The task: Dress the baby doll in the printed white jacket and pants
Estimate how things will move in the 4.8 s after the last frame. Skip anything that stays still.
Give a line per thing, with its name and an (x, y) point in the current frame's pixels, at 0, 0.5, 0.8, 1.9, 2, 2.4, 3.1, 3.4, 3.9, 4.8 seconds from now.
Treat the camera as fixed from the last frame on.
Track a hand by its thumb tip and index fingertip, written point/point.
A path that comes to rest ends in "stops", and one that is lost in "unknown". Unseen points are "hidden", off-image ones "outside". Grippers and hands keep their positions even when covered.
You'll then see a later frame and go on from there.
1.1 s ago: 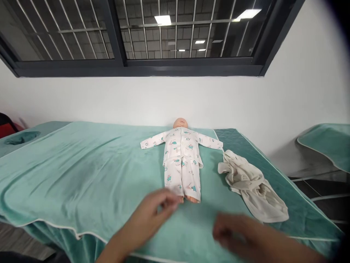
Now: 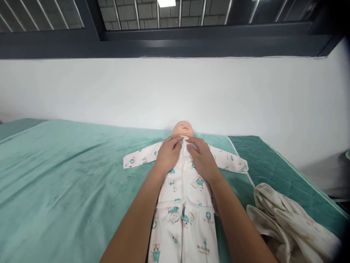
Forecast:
left hand: (181, 141)/(187, 139) (181, 141)/(188, 138) (181, 142)/(188, 138) (183, 158)/(186, 153) (183, 158)/(186, 154) (184, 158)/(188, 155) (186, 158)/(188, 155) (185, 157)/(188, 153) (186, 158)/(188, 155) (182, 158)/(187, 155)
right hand: (191, 146)/(186, 141) (190, 146)/(184, 142) (189, 147)/(184, 143) (196, 162)/(189, 158) (196, 162)/(188, 158) (195, 162)/(188, 158) (194, 163)/(187, 158) (195, 163)/(188, 157) (195, 163)/(187, 158) (197, 162)/(195, 156)

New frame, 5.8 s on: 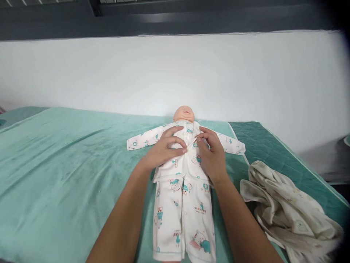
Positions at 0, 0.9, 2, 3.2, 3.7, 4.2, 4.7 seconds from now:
printed white baby jacket: (185, 150) (185, 150) (184, 151) (180, 153) (160, 155) (157, 154) (156, 153)
left hand: (186, 150)/(187, 150) (187, 152)/(186, 152) (185, 153)/(185, 153) (184, 142)/(180, 140) (160, 131)/(160, 127) (155, 135)/(163, 124) (155, 134)/(164, 126)
right hand: (200, 140)/(195, 139) (189, 152)/(188, 153) (189, 153)/(188, 154) (202, 138)/(203, 136) (206, 138)/(203, 129) (210, 134)/(203, 129) (206, 134)/(197, 127)

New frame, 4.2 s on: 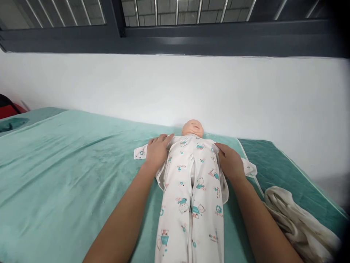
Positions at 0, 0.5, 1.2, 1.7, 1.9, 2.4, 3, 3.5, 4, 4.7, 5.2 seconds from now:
baby doll: (192, 168) (192, 168) (192, 168) (195, 170) (196, 170) (200, 171) (207, 170) (201, 172) (192, 163) (191, 164) (184, 165)
printed white baby jacket: (164, 167) (164, 166) (163, 163) (163, 165) (163, 166) (165, 165) (168, 166) (166, 170) (219, 169) stops
left hand: (164, 146)/(173, 136) (164, 145)/(174, 137) (162, 142)/(168, 139) (163, 142)/(164, 143) (161, 142)/(163, 141) (155, 144)/(159, 141) (152, 150)/(157, 142) (160, 148)/(163, 134) (156, 149)/(160, 134) (211, 144)/(214, 144) (213, 152)/(216, 147)
right hand: (220, 151)/(213, 144) (217, 152)/(207, 142) (221, 146)/(215, 142) (166, 147)/(165, 143) (169, 151)/(168, 144) (169, 150)/(170, 143) (178, 139)/(177, 136) (167, 143)/(166, 137) (217, 151)/(217, 144) (225, 150)/(222, 147) (236, 152)/(231, 151)

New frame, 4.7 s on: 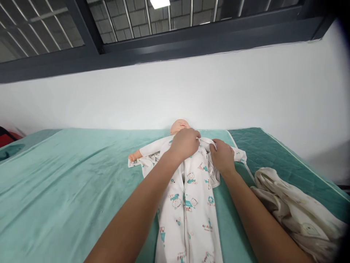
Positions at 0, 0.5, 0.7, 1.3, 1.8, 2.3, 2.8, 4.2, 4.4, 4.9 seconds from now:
baby doll: (183, 164) (179, 165) (179, 165) (175, 164) (166, 163) (172, 164) (169, 168) stops
printed white baby pants: (186, 197) (186, 197) (186, 197) (186, 197) (186, 197) (186, 197) (186, 197) (173, 219) (174, 218) (175, 224)
left hand: (196, 142)/(200, 141) (202, 149)/(205, 143) (204, 150)/(206, 145) (202, 146)/(205, 140) (192, 144)/(195, 136) (204, 146)/(206, 138) (174, 145)/(173, 135) (181, 160)/(175, 158) (178, 160)/(173, 161) (160, 177)/(165, 181)
right hand: (213, 145)/(211, 142) (223, 145)/(220, 144) (222, 146)/(219, 145) (226, 146)/(223, 146) (230, 147)/(227, 145) (231, 147)/(235, 136) (196, 148)/(196, 135) (189, 178)/(183, 174) (188, 180)/(183, 177) (189, 179)/(184, 172)

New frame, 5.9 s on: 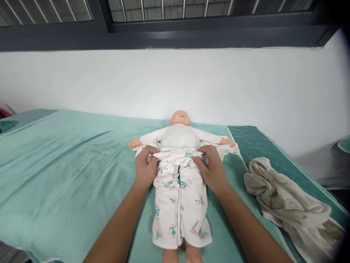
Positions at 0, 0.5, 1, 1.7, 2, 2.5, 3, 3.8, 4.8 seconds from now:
printed white baby pants: (180, 194) (180, 198) (181, 196) (182, 178) (182, 180) (183, 184) (182, 185) (184, 174) (183, 177)
left hand: (156, 157)/(158, 158) (156, 161)/(160, 162) (168, 165)/(167, 159) (169, 145)/(168, 144) (168, 149)/(166, 155) (173, 158)/(168, 160) (172, 156)/(168, 159) (166, 161)/(171, 152) (163, 165)/(167, 163)
right hand: (195, 157)/(199, 155) (197, 158)/(203, 168) (197, 170)/(204, 164) (196, 150)/(200, 148) (196, 154)/(200, 153) (202, 153)/(203, 156) (193, 163)/(200, 165) (197, 158)/(199, 158) (193, 169)/(203, 175)

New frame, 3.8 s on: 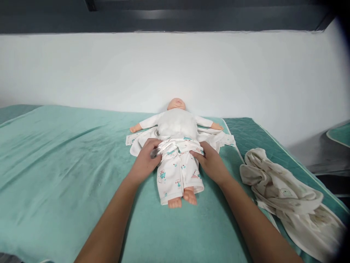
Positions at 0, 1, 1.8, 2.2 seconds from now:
printed white baby pants: (179, 168) (178, 171) (177, 182) (179, 186)
left hand: (160, 156)/(165, 146) (158, 161)/(161, 158) (157, 177)/(159, 176) (159, 192)/(162, 193)
right hand: (192, 151)/(195, 151) (189, 163)/(199, 169) (189, 179)/(194, 184) (190, 178)/(195, 174)

